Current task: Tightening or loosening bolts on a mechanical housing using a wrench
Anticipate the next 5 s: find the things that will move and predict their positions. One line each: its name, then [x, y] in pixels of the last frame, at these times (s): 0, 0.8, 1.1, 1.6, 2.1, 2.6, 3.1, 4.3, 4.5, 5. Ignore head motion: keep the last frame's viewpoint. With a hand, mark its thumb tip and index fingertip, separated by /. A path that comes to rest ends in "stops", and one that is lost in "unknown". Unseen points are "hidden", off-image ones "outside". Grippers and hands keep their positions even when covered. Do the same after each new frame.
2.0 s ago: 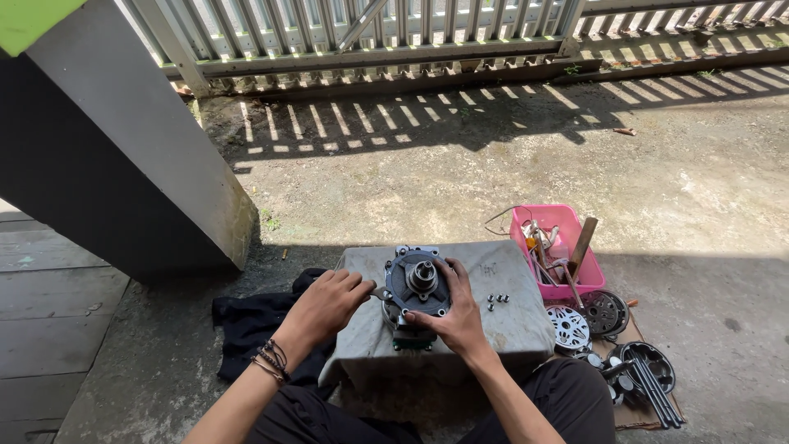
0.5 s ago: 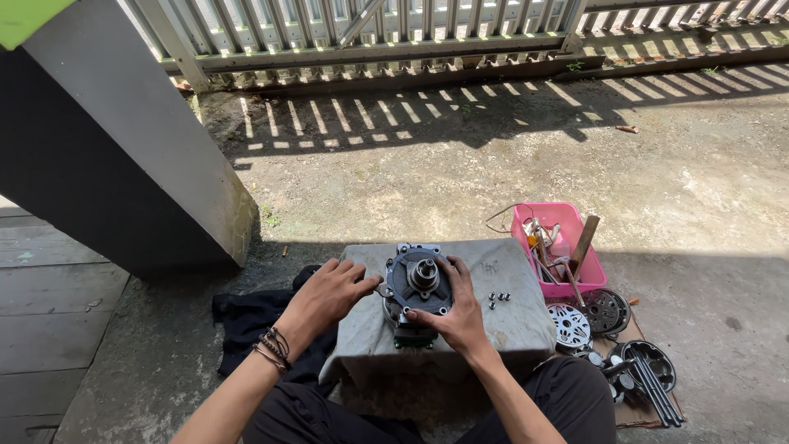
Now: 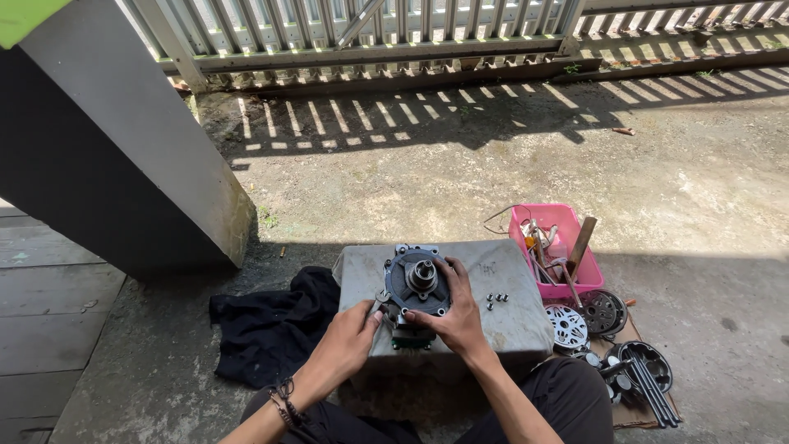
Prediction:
left hand: [376, 314]/[374, 324] [366, 291]/[362, 295] [379, 308]/[381, 317] [366, 291]/[357, 293] [369, 291]/[355, 294] [382, 315]/[381, 332] [368, 300]/[368, 288] [369, 306]/[362, 301] [365, 298]/[363, 287] [373, 294]/[365, 297]

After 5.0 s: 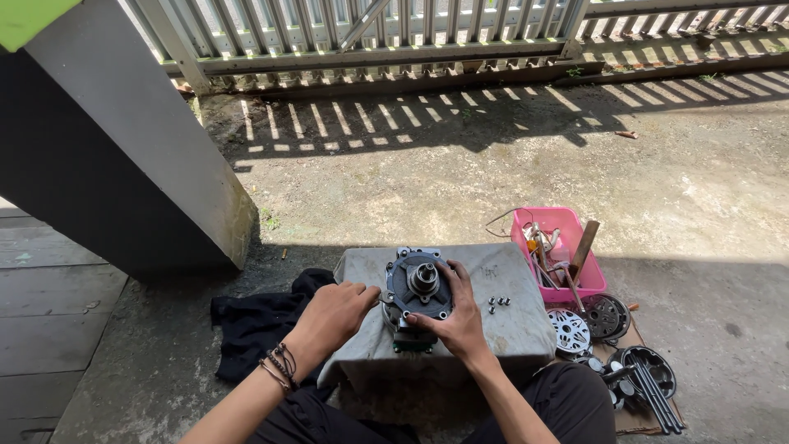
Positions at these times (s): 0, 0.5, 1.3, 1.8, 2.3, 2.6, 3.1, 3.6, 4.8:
left hand: [376, 297]/[367, 300] [374, 310]/[370, 304] [387, 324]/[384, 321] [373, 308]/[363, 302] [367, 291]/[362, 295] [365, 287]/[361, 294] [371, 296]/[369, 297] [371, 307]/[370, 296] [379, 314]/[374, 315]

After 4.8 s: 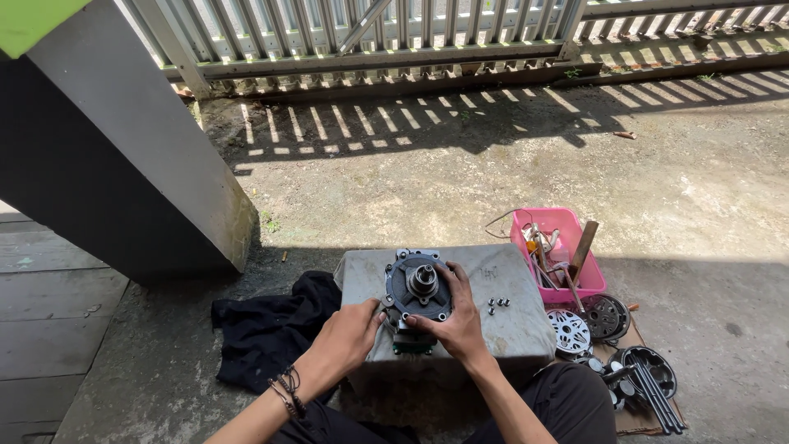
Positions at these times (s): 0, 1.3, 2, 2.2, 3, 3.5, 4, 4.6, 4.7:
left hand: [378, 315]/[373, 317] [378, 316]/[374, 313] [365, 309]/[370, 294] [359, 304]/[371, 289] [370, 312]/[371, 308] [370, 292]/[368, 293] [376, 311]/[372, 302] [371, 294]/[367, 295] [372, 291]/[366, 292]

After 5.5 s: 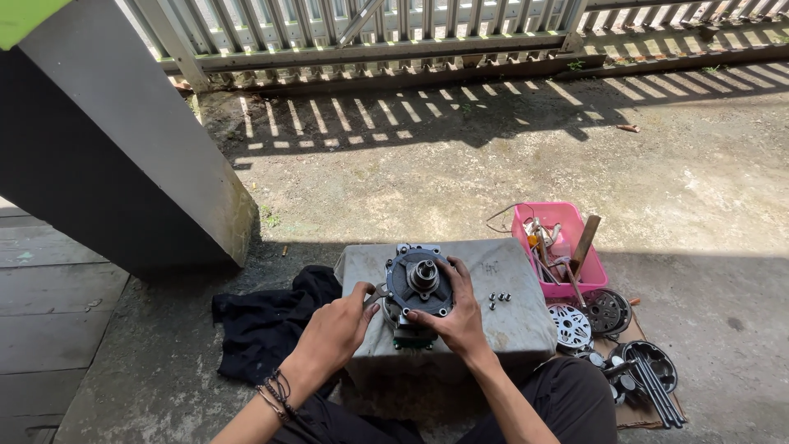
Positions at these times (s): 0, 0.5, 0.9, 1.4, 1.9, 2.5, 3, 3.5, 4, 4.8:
left hand: [373, 306]/[364, 293] [373, 286]/[361, 286] [376, 306]/[374, 304] [363, 306]/[368, 288] [368, 294]/[376, 281] [367, 298]/[363, 288] [366, 285]/[361, 285] [378, 313]/[379, 310] [356, 294]/[371, 278] [370, 306]/[364, 300]

